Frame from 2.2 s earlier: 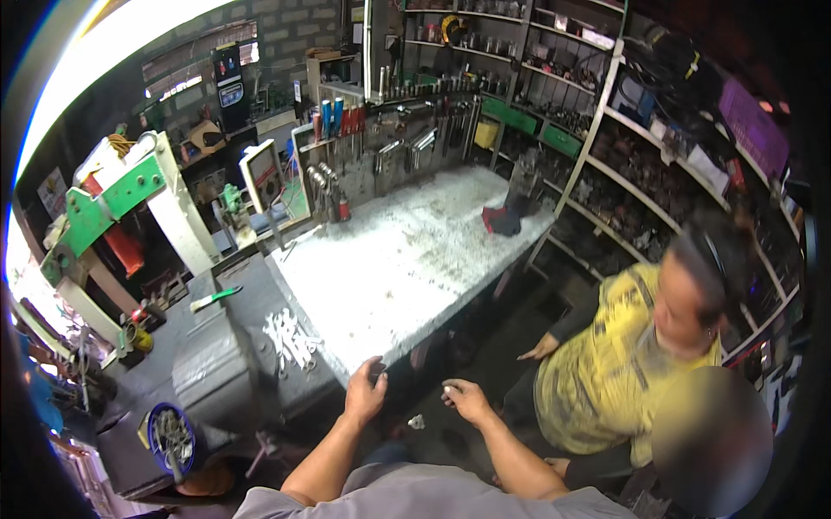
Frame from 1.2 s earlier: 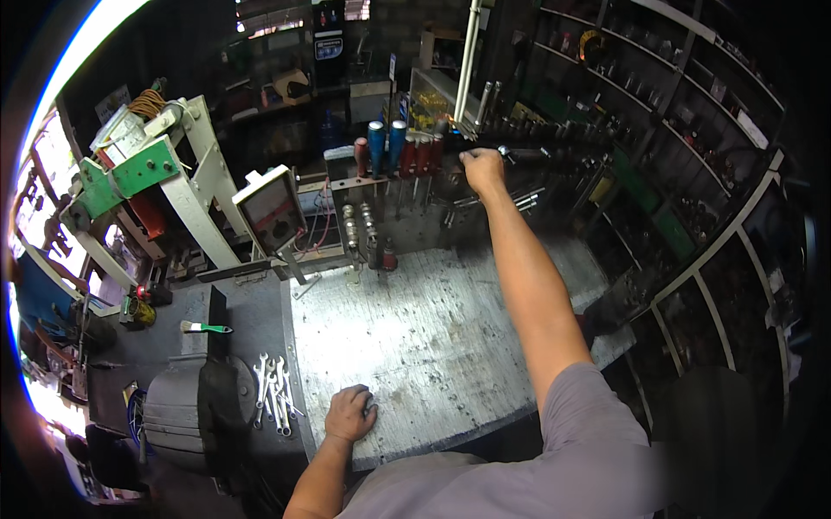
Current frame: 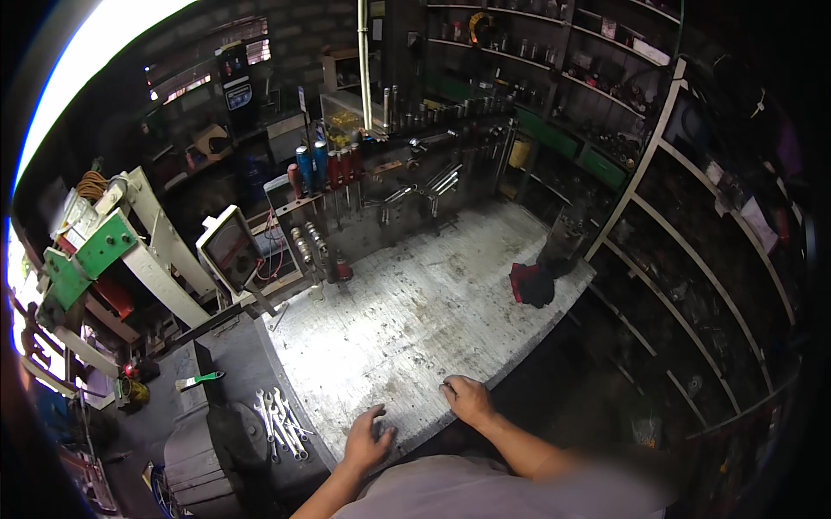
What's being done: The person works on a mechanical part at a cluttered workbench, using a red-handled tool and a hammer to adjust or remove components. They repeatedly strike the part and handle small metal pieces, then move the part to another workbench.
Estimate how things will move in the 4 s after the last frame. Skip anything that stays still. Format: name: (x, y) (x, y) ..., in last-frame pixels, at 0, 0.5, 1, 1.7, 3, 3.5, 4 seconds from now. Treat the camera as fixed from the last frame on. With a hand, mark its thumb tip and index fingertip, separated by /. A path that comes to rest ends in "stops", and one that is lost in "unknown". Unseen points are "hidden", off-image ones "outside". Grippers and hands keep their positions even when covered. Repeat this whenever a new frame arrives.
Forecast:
small dark bolt: (378, 427) (379, 436) (439, 416) (408, 425) (478, 384) (487, 391) (549, 394)
left hand: (392, 426)/(381, 404) (391, 432)/(375, 416) (441, 418)/(425, 409) (414, 427)/(410, 423) (486, 380)/(477, 377) (492, 384)/(481, 382) (551, 387)/(540, 388)
right hand: (440, 387)/(444, 382) (423, 398)/(426, 393) (439, 407)/(431, 404) (422, 418)/(412, 411) (591, 217)/(586, 209) (587, 212)/(580, 203) (589, 222)/(575, 198)

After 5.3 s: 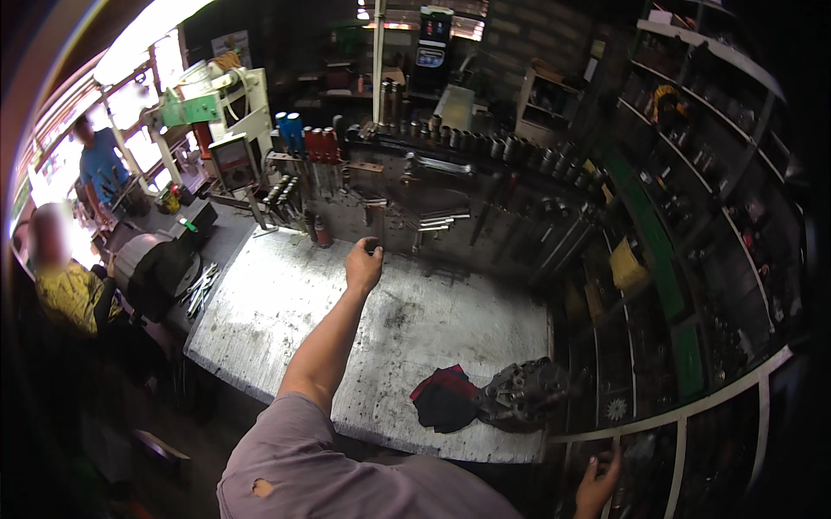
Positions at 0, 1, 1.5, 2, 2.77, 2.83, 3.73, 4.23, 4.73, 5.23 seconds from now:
Y-shaped socket wrench: (374, 205) (374, 205) (374, 205) (369, 206) (359, 225) (357, 228) (601, 383) (635, 422) (637, 414) (390, 247)
Y-shaped socket wrench: hidden hidden hidden hidden (375, 207) (375, 207) (370, 204) (368, 203) (362, 213) (332, 372)
small dark bolt: (371, 245) (401, 251) hidden hidden hidden hidden hidden hidden hidden hidden
left hand: (380, 247)/(375, 241) (412, 253)/(394, 238) (384, 241)/(367, 230) (369, 227)/(351, 216) (366, 230)/(357, 228) (366, 237)/(357, 235) (435, 323)/(427, 302) (367, 220)/(358, 214) (359, 222)/(356, 218) (348, 371)/(347, 366)
right hand: (591, 459)/(615, 441) (581, 470)/(602, 452) (577, 470)/(595, 456) (577, 466)/(594, 453) (574, 471)/(590, 458) (579, 469)/(595, 456) (589, 386)/(582, 375) (625, 423)/(631, 405) (633, 412)/(635, 399) (389, 247)/(392, 243)

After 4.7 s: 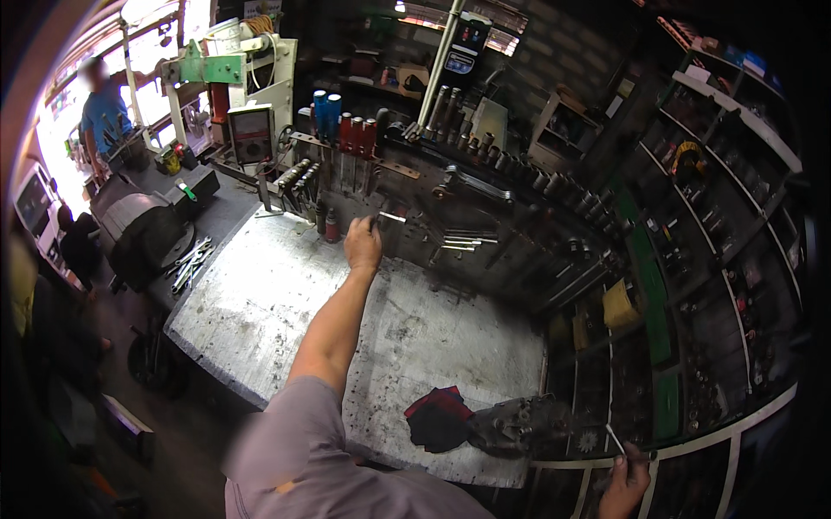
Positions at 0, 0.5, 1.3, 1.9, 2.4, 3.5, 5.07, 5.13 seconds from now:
Y-shaped socket wrench: (626, 455) (414, 261) (399, 212) (356, 288) (367, 272) (386, 214) hidden hidden
Y-shaped socket wrench: (380, 215) (325, 378) (338, 373) (337, 373) (333, 374) (335, 373) (611, 426) (606, 428)
dark metal mechanical part: (519, 426) (519, 426) (519, 426) (519, 426) (519, 426) (519, 426) (508, 417) (506, 416)
left hand: (375, 224)/(371, 218) (341, 377)/(341, 372) (350, 372)/(349, 366) (350, 372)/(349, 367) (345, 374)/(345, 368) (347, 372)/(346, 368) (539, 439)/(551, 413) (538, 438)/(548, 417)
right hand: (623, 453)/(626, 442) (413, 261)/(416, 256) (403, 194)/(407, 195) (372, 257)/(373, 250) (375, 277)/(376, 272) (401, 210)/(402, 213) (605, 424)/(607, 409) (597, 427)/(599, 412)

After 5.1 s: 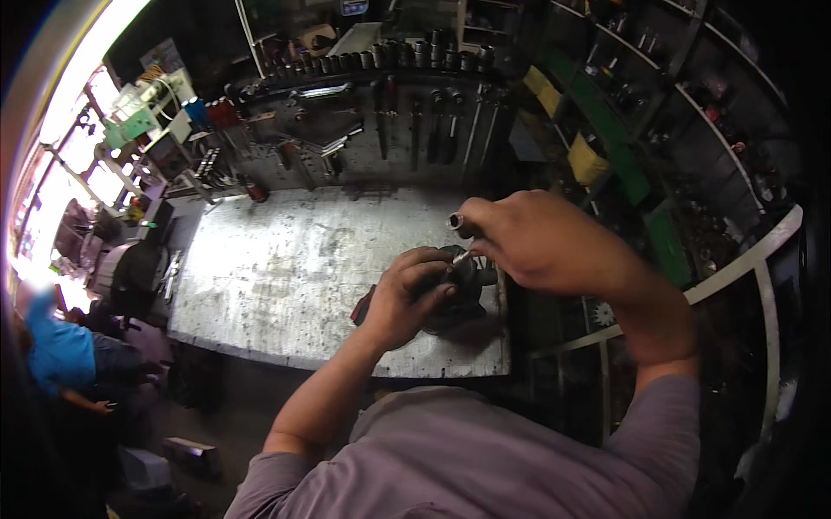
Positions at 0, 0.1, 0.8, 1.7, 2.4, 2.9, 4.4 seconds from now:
Y-shaped socket wrench: (466, 239) (461, 243) (419, 253) (387, 246) (458, 232) (425, 238) (463, 269)
dark metal mechanical part: (457, 291) (457, 291) (455, 297) hidden (467, 280) (438, 310) (452, 305)
left hand: (448, 294)/(447, 259) (449, 294)/(449, 265) (449, 292)/(449, 267) (450, 303)/(459, 260) (441, 291)/(449, 254) (436, 306)/(439, 263) (445, 297)/(437, 273)
right hand: (481, 245)/(479, 225) (474, 252)/(471, 233) (456, 269)/(453, 253) (388, 271)/(424, 261) (425, 289)/(420, 279) (417, 254)/(418, 241) (446, 274)/(442, 264)

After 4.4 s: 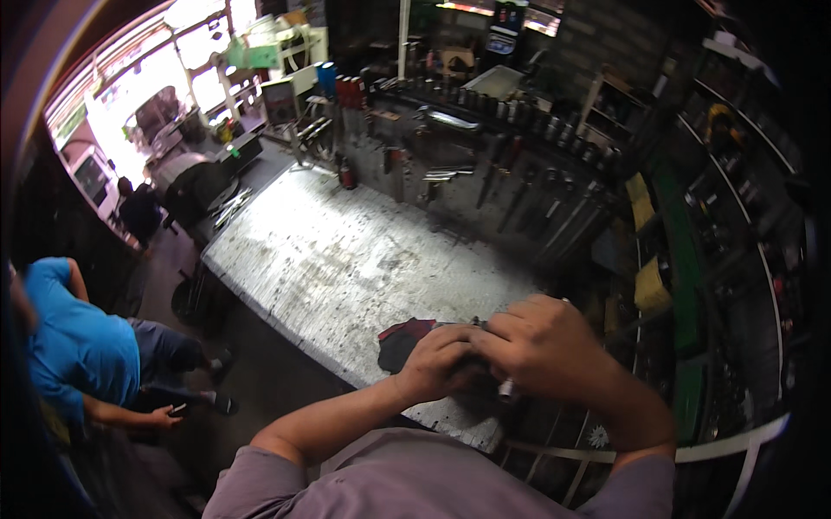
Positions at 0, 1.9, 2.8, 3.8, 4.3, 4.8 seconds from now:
red-handled impact driver: (347, 175) (346, 173) (337, 266) (337, 266) (337, 266) (344, 273)
Y-shaped socket wrench: (517, 367) (408, 342) stops
dark metal mechanical part: (475, 376) (479, 360) stops
small silver socket: hidden hidden hidden (479, 55) (325, 272) (386, 301)
small dark bolt: hidden (303, 268) (325, 295) (297, 305) (317, 293) hidden
left hand: (475, 368)/(480, 345) (303, 270)/(307, 264) (323, 299)/(327, 293) (304, 307)/(307, 299) (316, 296)/(326, 289) (347, 278)/(337, 269)
right hand: (492, 355)/(494, 345) (345, 183)/(363, 176) (417, 160)/(434, 145) (473, 59)/(478, 53) (317, 269)/(321, 261) (370, 297)/(375, 293)

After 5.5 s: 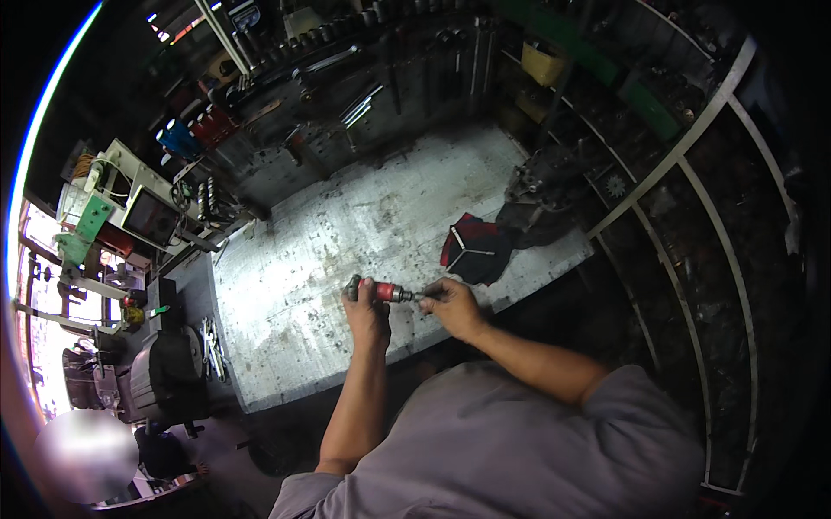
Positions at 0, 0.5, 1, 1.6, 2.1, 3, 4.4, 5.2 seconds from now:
red-handled impact driver: (383, 292) (442, 296) (597, 262) (603, 259) (617, 225) (600, 162) (595, 135) (597, 96)
small silver socket: (419, 297) (470, 306) hidden hidden hidden hidden (585, 155) (579, 130)
left hand: (364, 279)/(357, 279) (432, 286)/(409, 279) (519, 210)/(509, 186) (529, 194)/(520, 173) (543, 194)/(532, 173) (558, 191)/(550, 170) (567, 202)/(541, 147) (567, 195)/(546, 148)
right hand: (420, 301)/(423, 295) (470, 316)/(462, 293) (582, 281)/(577, 268) (592, 275)/(588, 263) (603, 242)/(597, 222) (597, 181)/(589, 133) (580, 119)/(577, 79) (620, 140)/(583, 91)

